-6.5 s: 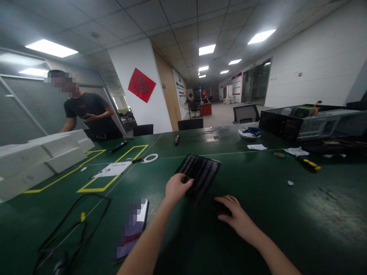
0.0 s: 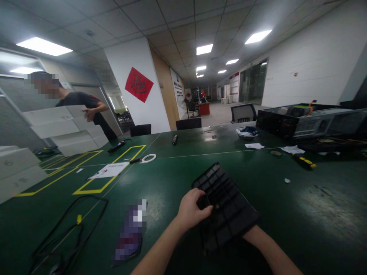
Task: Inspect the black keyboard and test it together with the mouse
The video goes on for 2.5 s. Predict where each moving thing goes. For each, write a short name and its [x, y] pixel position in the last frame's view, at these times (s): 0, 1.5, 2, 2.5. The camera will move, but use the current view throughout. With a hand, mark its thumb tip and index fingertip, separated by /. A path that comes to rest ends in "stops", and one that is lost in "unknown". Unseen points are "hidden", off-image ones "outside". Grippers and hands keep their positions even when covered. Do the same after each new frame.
black keyboard: [225, 208] [156, 177] [156, 177] [160, 173]
black computer mouse: hidden hidden [261, 187] [222, 197]
left hand: [211, 206]/[207, 198] [122, 196]/[119, 197] [138, 176]/[140, 178] [160, 174]/[156, 179]

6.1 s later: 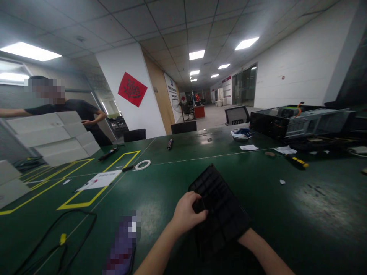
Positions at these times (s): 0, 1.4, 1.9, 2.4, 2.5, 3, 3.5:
black keyboard: [220, 211] [154, 184] [154, 184] [155, 182] [157, 183] [218, 205] [223, 213]
black computer mouse: hidden hidden [291, 202] [223, 203] [223, 203] hidden hidden
left hand: [203, 209]/[201, 199] [114, 208]/[121, 196] [120, 193]/[120, 195] [153, 185]/[150, 187] [156, 183]/[153, 186] [211, 207]/[209, 198] [194, 203]/[192, 197]

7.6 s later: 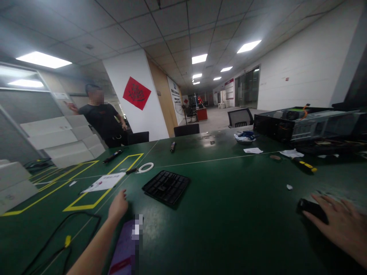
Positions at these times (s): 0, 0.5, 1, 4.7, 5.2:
black keyboard: [167, 187] [167, 187] [168, 186] [229, 221] [229, 221]
black computer mouse: [311, 210] [270, 210] [226, 209] hidden hidden
left hand: [123, 203]/[128, 192] [123, 206]/[122, 210] [165, 184]/[162, 186] [207, 216]/[213, 218] [206, 211]/[206, 210]

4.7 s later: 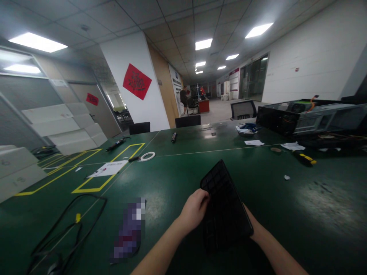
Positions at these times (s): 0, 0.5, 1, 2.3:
black keyboard: [225, 205] [226, 206] [231, 202] [164, 173]
left hand: [206, 201]/[211, 202] [204, 196]/[205, 195] [217, 205]/[212, 194] [129, 191]/[135, 180]

